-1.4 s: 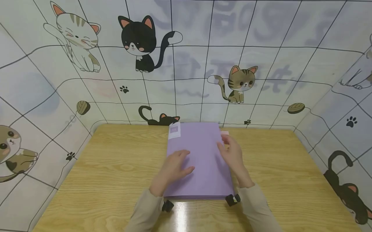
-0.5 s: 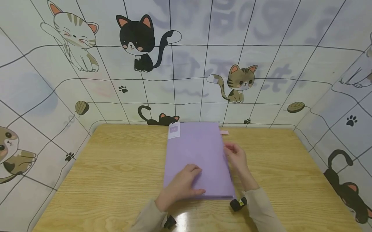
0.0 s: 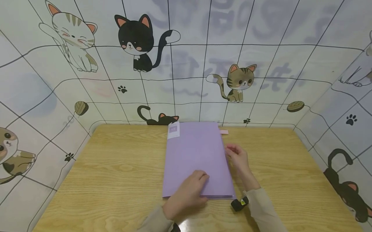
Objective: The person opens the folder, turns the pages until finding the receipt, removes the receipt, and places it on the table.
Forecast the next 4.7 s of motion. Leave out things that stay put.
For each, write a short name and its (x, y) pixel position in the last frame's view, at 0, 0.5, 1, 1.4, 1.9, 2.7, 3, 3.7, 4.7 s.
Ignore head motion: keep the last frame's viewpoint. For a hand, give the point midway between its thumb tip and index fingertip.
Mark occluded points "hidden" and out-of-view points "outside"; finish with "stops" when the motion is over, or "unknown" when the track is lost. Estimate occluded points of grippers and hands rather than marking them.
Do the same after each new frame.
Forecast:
purple folder: (196, 159) (197, 159) (197, 157) (196, 154) (188, 150) (160, 148) (148, 147) (139, 151) (141, 157)
left hand: (210, 188) (211, 187) (214, 186) (209, 179) (194, 174) (150, 166) (131, 166) (102, 169) (106, 183)
right hand: (229, 147) (230, 148) (229, 149) (225, 151) (220, 152) stops

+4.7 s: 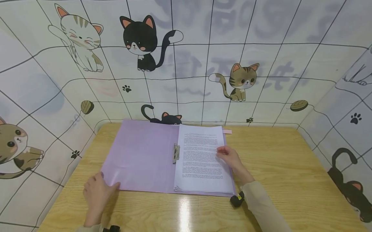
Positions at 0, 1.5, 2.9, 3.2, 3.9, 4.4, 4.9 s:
white printed page: (202, 157) (202, 157) (202, 157) (195, 152) (194, 149) (193, 146) (188, 143)
left hand: (111, 180) (141, 172) stops
right hand: (220, 152) (220, 149) (221, 124) (220, 125) (219, 132) (217, 135) (211, 134)

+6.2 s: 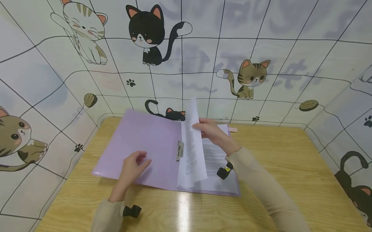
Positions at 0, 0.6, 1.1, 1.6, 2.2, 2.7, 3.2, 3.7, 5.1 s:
white printed page: (192, 146) (186, 145) (180, 144) (178, 148) (170, 148) (165, 149) (163, 151) stops
left hand: (150, 158) (174, 154) (182, 156) (173, 155) (153, 152) (142, 155) (139, 158) (141, 161) (143, 165)
right hand: (194, 125) (184, 126) (179, 128) (177, 128) (179, 127) (188, 130) (197, 131) (205, 129) (223, 121)

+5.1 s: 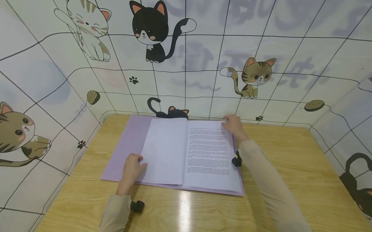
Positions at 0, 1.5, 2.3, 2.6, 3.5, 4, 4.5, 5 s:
white printed page: (209, 154) (210, 153) (209, 152) (209, 152) (207, 149) (204, 145) (201, 144) (198, 144)
right hand: (226, 120) (228, 124) (225, 132) (224, 134) (219, 136) (212, 130) (208, 129) (205, 128)

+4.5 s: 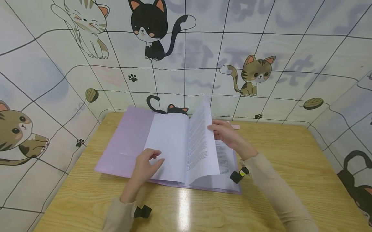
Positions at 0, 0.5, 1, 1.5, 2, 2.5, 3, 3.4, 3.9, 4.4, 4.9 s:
white printed page: (201, 142) (199, 142) (197, 141) (196, 140) (192, 139) (184, 142) (175, 142) (168, 143) (165, 146) stops
left hand: (164, 158) (179, 163) (193, 165) (194, 164) (186, 161) (174, 155) (160, 156) (151, 156) (146, 158) (146, 164) (147, 166)
right hand: (208, 127) (205, 126) (201, 124) (198, 124) (197, 126) (200, 127) (206, 127) (213, 127) (218, 126) (224, 121) (226, 119)

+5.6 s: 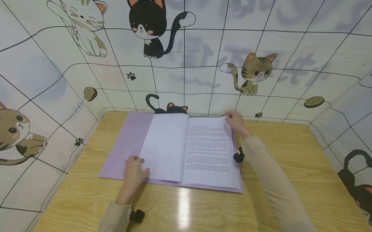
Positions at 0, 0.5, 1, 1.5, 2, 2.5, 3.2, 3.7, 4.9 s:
white printed page: (209, 151) (209, 151) (209, 151) (209, 151) (209, 150) (209, 149) (208, 147) (207, 146) (202, 144)
right hand: (229, 116) (230, 117) (230, 118) (226, 118) (228, 121) (227, 124) (223, 124) (219, 124) (210, 125)

